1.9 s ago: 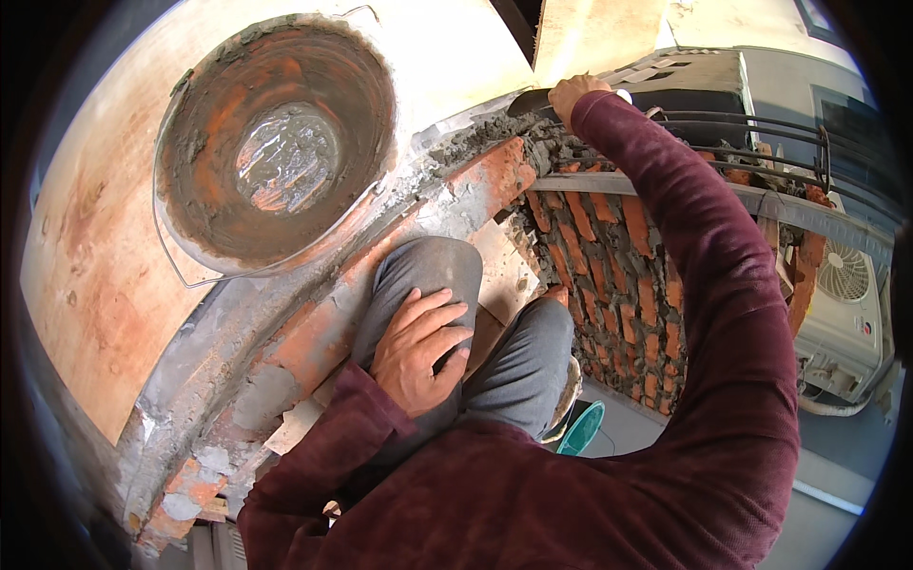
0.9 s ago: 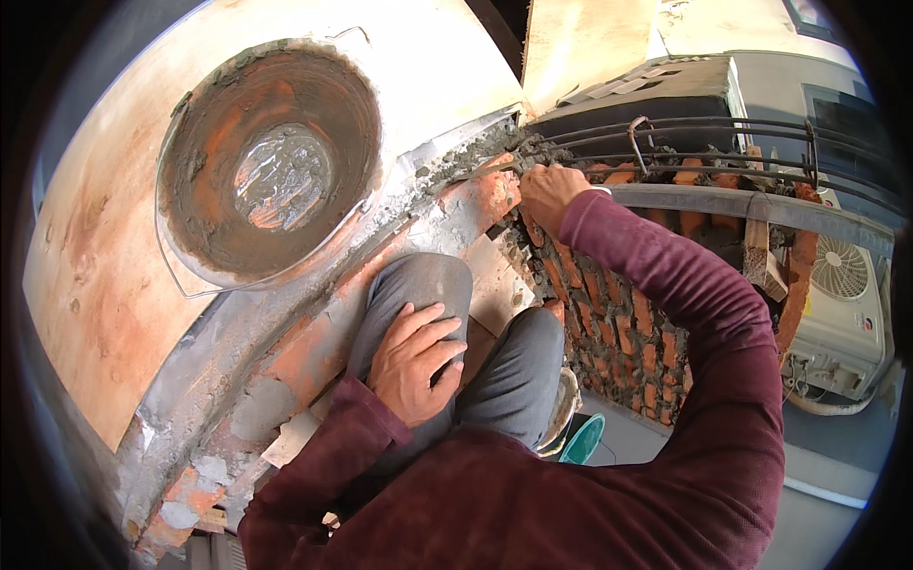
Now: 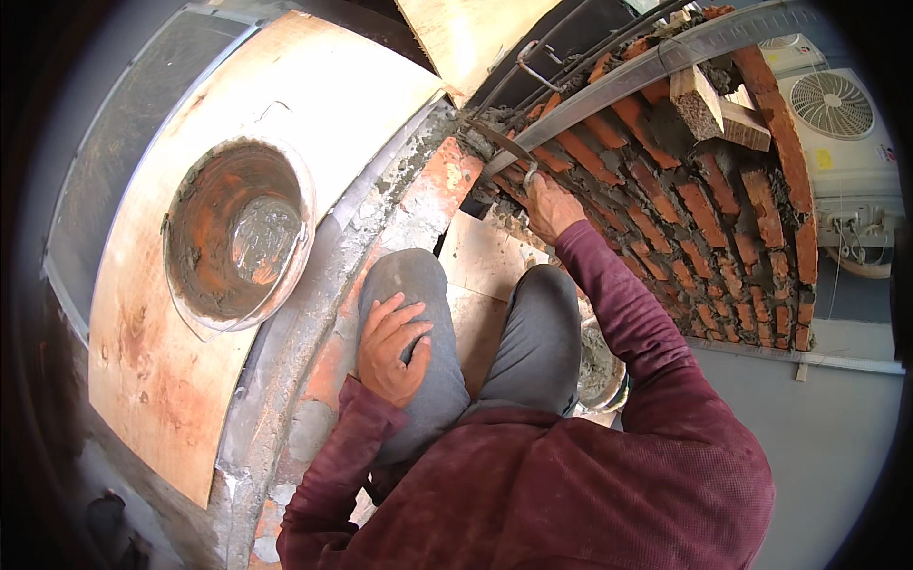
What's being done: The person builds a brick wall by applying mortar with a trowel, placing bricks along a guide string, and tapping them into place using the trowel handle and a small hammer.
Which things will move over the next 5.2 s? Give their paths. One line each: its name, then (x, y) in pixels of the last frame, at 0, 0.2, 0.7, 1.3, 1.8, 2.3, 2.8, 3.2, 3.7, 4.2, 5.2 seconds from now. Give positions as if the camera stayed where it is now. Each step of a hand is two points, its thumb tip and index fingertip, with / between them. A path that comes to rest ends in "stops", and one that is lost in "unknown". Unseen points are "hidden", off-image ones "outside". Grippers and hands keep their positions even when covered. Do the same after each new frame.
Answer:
steel trowel with wooden handle: (504, 144) (494, 155) (501, 180) (467, 180) (481, 183) (435, 200) (430, 196) (448, 209) (470, 200) (624, 298) (587, 374)
left hand: (423, 341)/(428, 329) (419, 341)/(424, 329) (413, 337)/(421, 324) (406, 337)/(414, 324) (412, 334)/(420, 321) (404, 337)/(410, 323) (408, 339)/(412, 323) (414, 339)/(416, 322) (419, 332)/(423, 316) (422, 334)/(427, 317) (451, 293)/(447, 268)
right hand: (529, 201)/(537, 188) (516, 202)/(524, 192) (512, 232)/(516, 211) (477, 208)/(479, 209) (474, 215)/(472, 219) (452, 219)/(453, 234) (437, 233)/(441, 235) (451, 239)/(447, 244) (484, 204)/(469, 202) (617, 363)/(615, 352) (588, 407)/(591, 400)

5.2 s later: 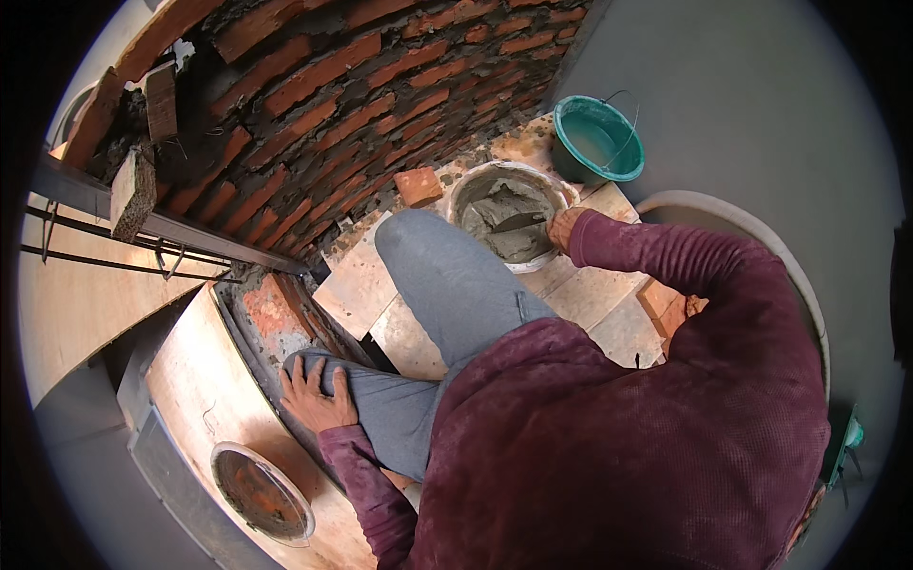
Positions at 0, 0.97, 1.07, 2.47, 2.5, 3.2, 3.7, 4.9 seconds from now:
steel trowel with wooden handle: (522, 221) (514, 176) (521, 170) (534, 208) (531, 208) (539, 222) (517, 225) (518, 207)
left hand: (338, 373)/(322, 364) (337, 379)/(321, 371) (337, 375)/(322, 367) (339, 373)/(323, 366) (339, 372)/(324, 364) (313, 528)/(309, 427) outside (346, 406)/(316, 398)
right hand: (559, 238)/(557, 228) (562, 199)/(559, 191) (559, 187)/(554, 179) (564, 213)/(561, 233) (557, 212)/(559, 231) (570, 231)/(571, 222) (566, 218)/(550, 231) (565, 219)/(564, 205)

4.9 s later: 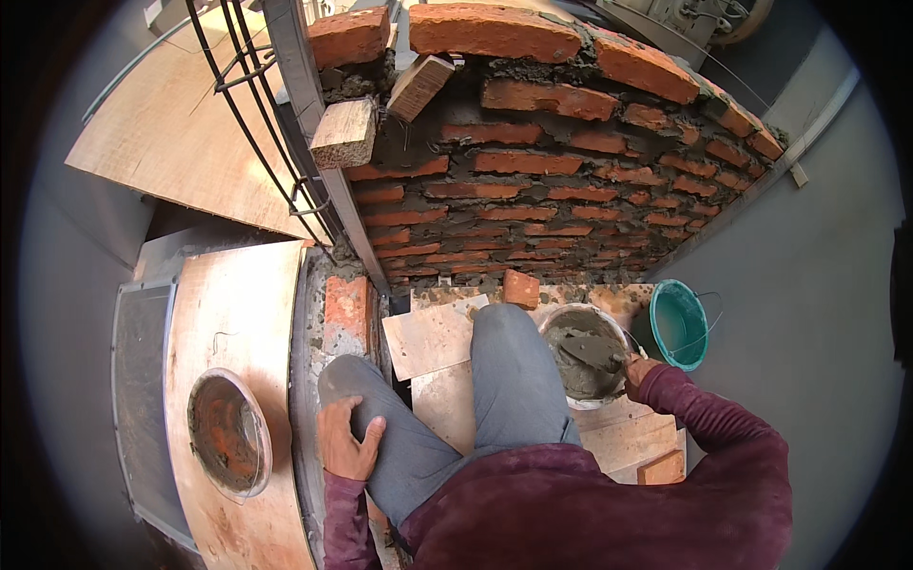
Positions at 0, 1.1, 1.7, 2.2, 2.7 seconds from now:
steel trowel with wooden handle: (592, 352) (590, 374) (593, 367) (584, 377) (573, 370)
right hand: (623, 380)/(627, 369) (612, 390)/(621, 382) (607, 387)/(609, 380) (591, 395)/(600, 391) (577, 402)/(579, 400)

